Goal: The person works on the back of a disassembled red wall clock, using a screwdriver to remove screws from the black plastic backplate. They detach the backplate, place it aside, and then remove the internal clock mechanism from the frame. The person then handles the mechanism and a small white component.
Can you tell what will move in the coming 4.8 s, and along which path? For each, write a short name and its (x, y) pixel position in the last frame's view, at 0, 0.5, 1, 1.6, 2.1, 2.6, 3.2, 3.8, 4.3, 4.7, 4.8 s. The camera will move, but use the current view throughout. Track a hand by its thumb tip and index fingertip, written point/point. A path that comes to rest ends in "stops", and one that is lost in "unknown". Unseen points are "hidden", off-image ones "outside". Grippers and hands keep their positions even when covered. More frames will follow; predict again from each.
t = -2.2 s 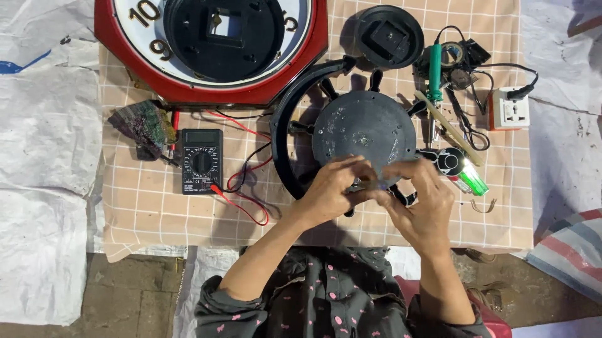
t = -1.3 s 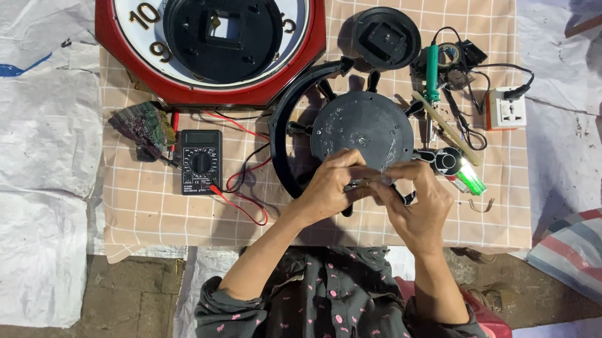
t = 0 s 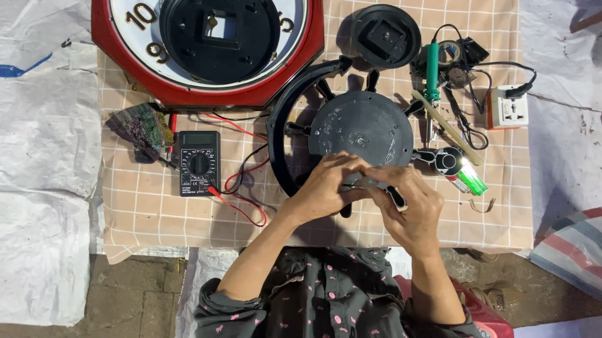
clear yellow tester screwdriver: (363, 183) (365, 186) (368, 186) (367, 184) (364, 185) (360, 184) (368, 183) (369, 190) (445, 208) (454, 213) (452, 214)
left hand: (375, 197)/(368, 182) (368, 192)/(366, 189) (374, 195)/(369, 180) (371, 192)/(368, 192) (374, 195)/(359, 187) (372, 194)/(372, 179) (368, 192)/(371, 186) (373, 195)/(365, 184) (359, 187)/(353, 194) (360, 184)/(353, 188) (351, 175)/(352, 188)
right hand: (369, 184)/(371, 176) (375, 185)/(370, 168) (370, 185)/(389, 165) (375, 186)/(368, 172) (366, 187)/(375, 173) (376, 185)/(377, 176) (375, 184)/(378, 173) (373, 186)/(377, 182) (465, 210)/(471, 199) (475, 213)/(481, 205) (477, 215)/(487, 207)

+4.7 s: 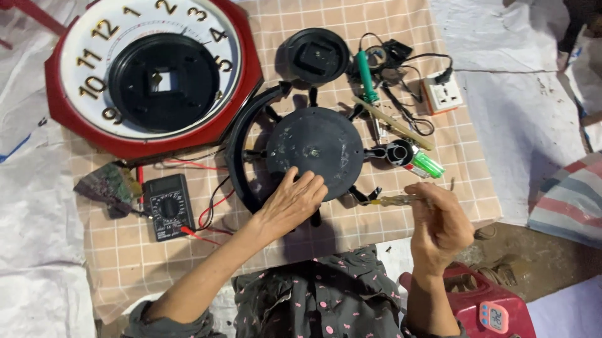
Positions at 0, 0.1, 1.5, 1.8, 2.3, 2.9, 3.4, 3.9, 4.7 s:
clear yellow tester screwdriver: (395, 200) (394, 201) (408, 212) (411, 212) (408, 211) (402, 211) (402, 211) (400, 212) (397, 209)
left hand: (319, 192)/(314, 197) (308, 186)/(313, 197) (312, 190)/(308, 206) (310, 187)/(311, 201) (313, 204)/(313, 194) (308, 200)/(313, 193) (290, 199)/(309, 200) (298, 199)/(312, 198) (313, 193)/(315, 196)
right hand: (413, 196)/(415, 188) (415, 198)/(421, 188) (437, 206)/(441, 197) (439, 205)/(443, 197) (438, 206)/(440, 197) (430, 203)/(433, 194) (429, 203)/(433, 195) (428, 203)/(430, 195) (423, 201)/(427, 193)

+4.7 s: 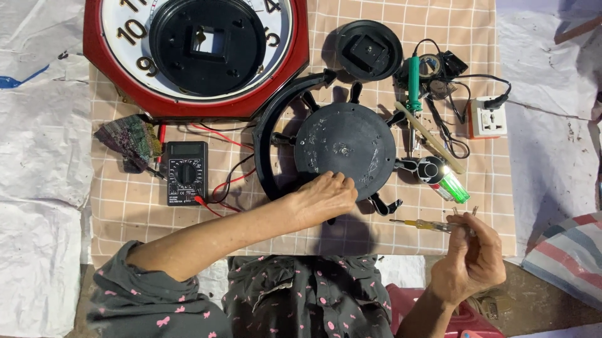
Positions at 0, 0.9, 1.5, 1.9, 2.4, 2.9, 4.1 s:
clear yellow tester screwdriver: (431, 225) (433, 224) (495, 254) (495, 252) (482, 241) (458, 214) (303, 131)
small metal screw: hidden hidden (432, 185) (466, 201) (448, 200) (433, 200) (433, 200)
left hand: (338, 188)/(339, 192) (338, 184)/(349, 181) (428, 193)/(426, 193) (459, 202)/(440, 208) (441, 198)/(455, 203) (289, 144)/(295, 122) (284, 142)/(293, 134)
right hand: (462, 224)/(469, 217) (464, 224)/(472, 216) (541, 265)/(550, 261) (538, 263)/(543, 260) (522, 254)/(526, 251) (505, 221)/(506, 217) (312, 128)/(318, 120)

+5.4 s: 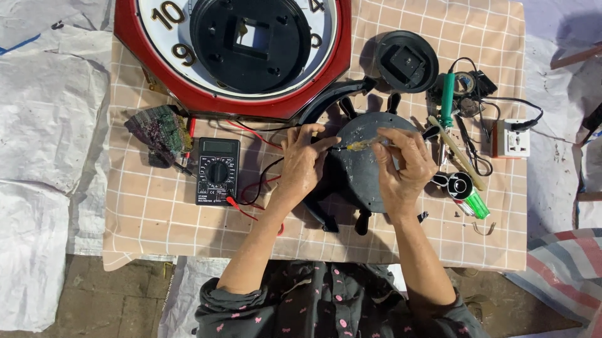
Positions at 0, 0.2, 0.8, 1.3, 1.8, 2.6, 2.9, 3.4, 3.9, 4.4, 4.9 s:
left hand: (324, 153)/(337, 142) (325, 153)/(339, 147) (331, 155)/(340, 141) (366, 148)/(367, 148) (362, 147)/(359, 152) (343, 152)/(340, 158) (343, 150)/(336, 156) (367, 153)/(368, 149) (368, 161)/(362, 149) (371, 155)/(361, 146) (367, 157)/(364, 144)
right hand: (375, 140)/(380, 131) (374, 139)/(378, 128) (366, 140)/(368, 129) (355, 138)/(367, 137) (354, 137)/(366, 135) (352, 137)/(363, 135) (356, 143)/(356, 132) (365, 139)/(368, 139) (365, 137)/(376, 142) (360, 140)/(376, 137) (365, 143)/(378, 141)

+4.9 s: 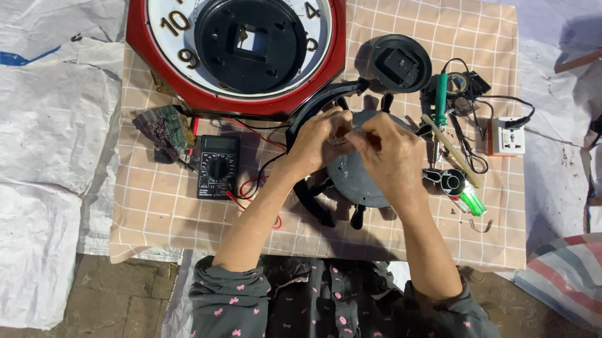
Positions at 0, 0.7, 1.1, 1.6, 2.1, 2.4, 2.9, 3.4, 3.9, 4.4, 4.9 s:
clear yellow tester screwdriver: (341, 140) (346, 138) (348, 138) (347, 137) (348, 140) (352, 138) (351, 143) (354, 139) stops
left hand: (357, 149)/(353, 136) (355, 145)/(362, 135) (359, 145)/(366, 139) (353, 146)/(358, 137) (359, 150)/(359, 139) (359, 150)/(362, 141) (357, 153)/(362, 139) (359, 149)/(362, 146) (350, 149)/(354, 144) stops
right hand: (352, 134)/(365, 132) (350, 141)/(350, 123) (361, 137)/(355, 127) (352, 138)/(358, 117) (351, 144)/(373, 132) (348, 146)/(360, 125) (354, 143)/(372, 137) (357, 139)/(361, 133) (351, 141)/(362, 123) (359, 136)/(368, 131) (365, 133)/(360, 128)

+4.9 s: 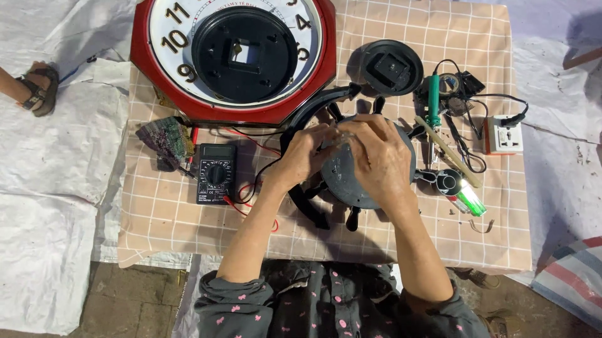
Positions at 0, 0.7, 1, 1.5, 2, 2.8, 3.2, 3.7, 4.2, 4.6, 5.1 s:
clear yellow tester screwdriver: (337, 140) (342, 140) (374, 144) (419, 285) (449, 288) (505, 293) (503, 308) (501, 305) (442, 250) (415, 196) (427, 198)
small metal screw: hidden hidden (328, 145) hidden hidden hidden hidden hidden (459, 213) hidden hidden
left hand: (342, 149)/(345, 144) (338, 153)/(344, 136) (323, 151)/(323, 149) (317, 145)/(326, 154) (320, 145)/(330, 153) (363, 157)/(373, 154) (455, 201)/(459, 205) (454, 200)/(453, 204) (335, 138)/(334, 120) (319, 152)/(305, 133) (321, 150)/(308, 131)
right hand: (347, 135)/(342, 130) (353, 139)/(348, 131) (394, 149)/(389, 139) (415, 281)/(402, 282) (387, 288)/(387, 296) (499, 272)/(494, 289) (494, 288)/(489, 298) (491, 285)/(486, 294) (428, 236)/(430, 221) (406, 186)/(420, 166) (414, 184)/(421, 170)

